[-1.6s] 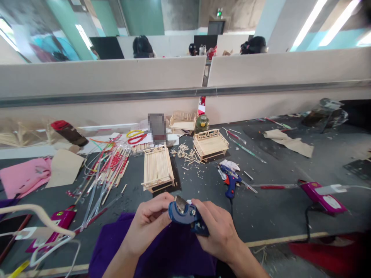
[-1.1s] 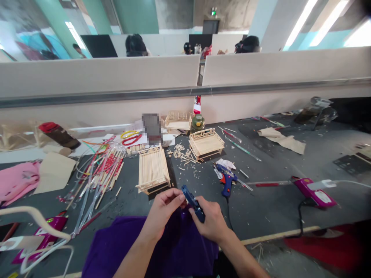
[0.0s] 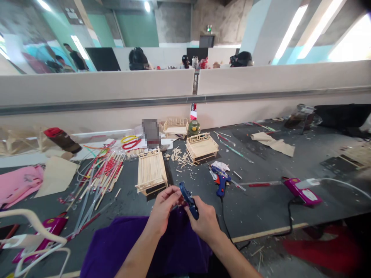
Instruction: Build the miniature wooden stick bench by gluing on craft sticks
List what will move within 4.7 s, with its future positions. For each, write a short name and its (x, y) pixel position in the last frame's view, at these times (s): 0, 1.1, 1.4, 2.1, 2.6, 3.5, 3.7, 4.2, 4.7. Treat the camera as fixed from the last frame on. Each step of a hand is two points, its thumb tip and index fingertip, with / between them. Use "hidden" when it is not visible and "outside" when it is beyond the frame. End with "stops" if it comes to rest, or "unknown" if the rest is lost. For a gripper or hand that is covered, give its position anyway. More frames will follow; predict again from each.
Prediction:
blue-handled cutter: (190, 201) (188, 194) (186, 188) (194, 200) (184, 206) (188, 206) (188, 203) (188, 201) (189, 204)
small star-shaped wooden stick piece: hidden (170, 209) (179, 207) (170, 196) (171, 202) (176, 199) (179, 196) stops
left hand: (182, 191)/(183, 194) (171, 208)/(174, 208) (180, 207)/(181, 207) (169, 194)/(170, 195) (169, 202)/(172, 199) (179, 200)/(181, 200) (182, 197)/(184, 199) (178, 191)/(180, 193) (179, 194)/(180, 196)
right hand: (189, 208)/(188, 204) (189, 198)/(185, 200) (185, 194)/(181, 190) (192, 214)/(182, 193) (188, 217)/(184, 188) (190, 216)/(186, 195) (190, 212)/(187, 197) (188, 210)/(187, 194) (188, 214)/(189, 192)

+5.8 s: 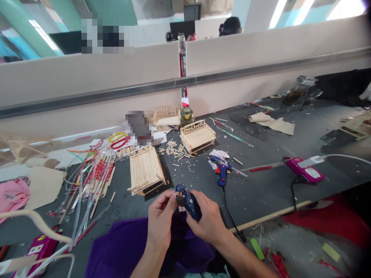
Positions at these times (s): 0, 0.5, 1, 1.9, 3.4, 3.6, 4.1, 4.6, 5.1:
blue-handled cutter: (188, 202) (191, 192) (199, 189) (190, 202) (188, 202) stops
small star-shaped wooden stick piece: (176, 194) (177, 191) (179, 189) (175, 201) stops
left hand: (179, 194)/(180, 199) (183, 186)/(182, 188) (178, 185)/(179, 187) (179, 195)/(180, 195) (176, 200)/(174, 195) (176, 201)/(174, 197) (175, 202)/(175, 196) (179, 205)/(175, 197) (180, 204)/(176, 197)
right hand: (191, 213)/(188, 195) (192, 204)/(191, 196) (196, 202)/(191, 190) (195, 211)/(191, 188) (193, 214)/(187, 191) (193, 215)/(187, 192) (195, 214)/(189, 191) (193, 216)/(188, 192) (192, 216)/(187, 193)

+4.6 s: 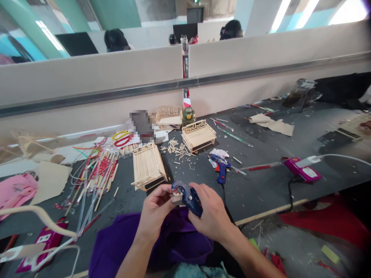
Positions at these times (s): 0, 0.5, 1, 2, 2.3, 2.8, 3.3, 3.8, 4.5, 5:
blue-handled cutter: (189, 198) (189, 199) (189, 196) (197, 182) (188, 182) (194, 177) (187, 201) (184, 201) (187, 194) (191, 185)
small star-shaped wooden stick piece: (174, 195) (176, 194) (176, 192) (171, 189) (175, 196) (174, 199) (170, 195) (170, 196) (175, 188) (181, 179)
left hand: (180, 198)/(176, 191) (181, 197)/(177, 191) (183, 193)/(180, 186) (172, 190)/(171, 187) (175, 197)/(174, 194) (175, 200)/(174, 195) (171, 197)/(170, 190) (175, 198)/(173, 192) (180, 190)/(179, 187) (185, 180)/(181, 177)
right hand: (193, 209)/(188, 187) (192, 209)/(187, 188) (193, 208)/(188, 191) (191, 193)/(190, 184) (180, 192)/(181, 183) (187, 186)/(187, 181) (194, 211)/(185, 192) (191, 212)/(182, 194) (192, 207)/(186, 196) (194, 199)/(189, 190)

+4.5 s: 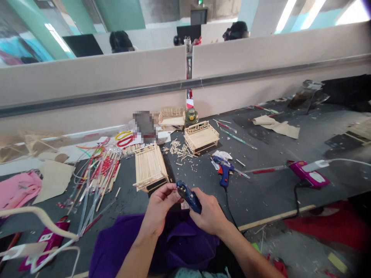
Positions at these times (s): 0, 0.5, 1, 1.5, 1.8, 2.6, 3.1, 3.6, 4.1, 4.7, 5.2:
blue-handled cutter: (189, 197) (193, 188) (208, 183) (194, 181) (195, 172) (181, 176) (186, 172) stops
small star-shaped wooden stick piece: (177, 190) (184, 181) (184, 186) (181, 195) (171, 197) (145, 206) (151, 205) (153, 204) (151, 195) (156, 180) (157, 178)
left hand: (183, 192)/(181, 189) (187, 182)/(183, 179) (185, 186)/(182, 183) (183, 197)/(179, 194) (172, 199)/(169, 196) (147, 212)/(147, 204) (150, 208)/(150, 199) (148, 206)/(149, 197) (148, 197)/(150, 190) (151, 185)/(152, 159) (152, 180)/(158, 159)
right hand: (194, 210)/(188, 199) (196, 202)/(191, 192) (201, 193)/(199, 184) (186, 190)/(185, 183) (188, 178)/(189, 175) (178, 175)/(186, 168) (154, 202)/(156, 201) (154, 205)/(159, 202) (151, 197)/(155, 194) (158, 182)/(159, 182) (161, 179)/(160, 179)

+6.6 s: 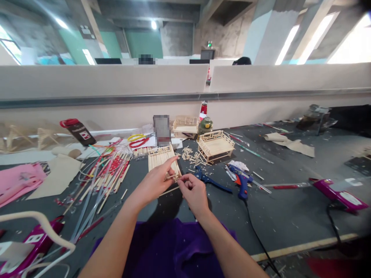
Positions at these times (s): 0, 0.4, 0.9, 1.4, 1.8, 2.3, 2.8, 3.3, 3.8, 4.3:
right hand: (179, 180)/(179, 183) (180, 181)/(176, 181) (180, 183)/(176, 179) (181, 184)/(177, 182) (181, 183)/(177, 182) (181, 183)/(176, 181) (181, 183)/(177, 181) (179, 182)/(176, 183) (180, 182)/(177, 183) (180, 182)/(179, 175)

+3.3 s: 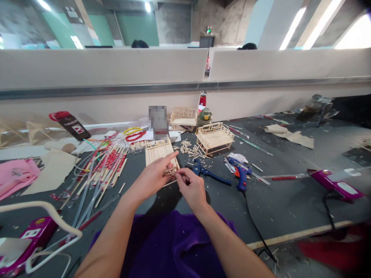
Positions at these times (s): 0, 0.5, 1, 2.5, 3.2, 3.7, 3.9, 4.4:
right hand: (177, 175)/(174, 176) (178, 175)/(175, 176) (178, 175)/(177, 169) (175, 175)/(174, 173) (175, 173)/(174, 172) (174, 173)/(174, 172) (175, 173)/(174, 172) (178, 173)/(177, 168)

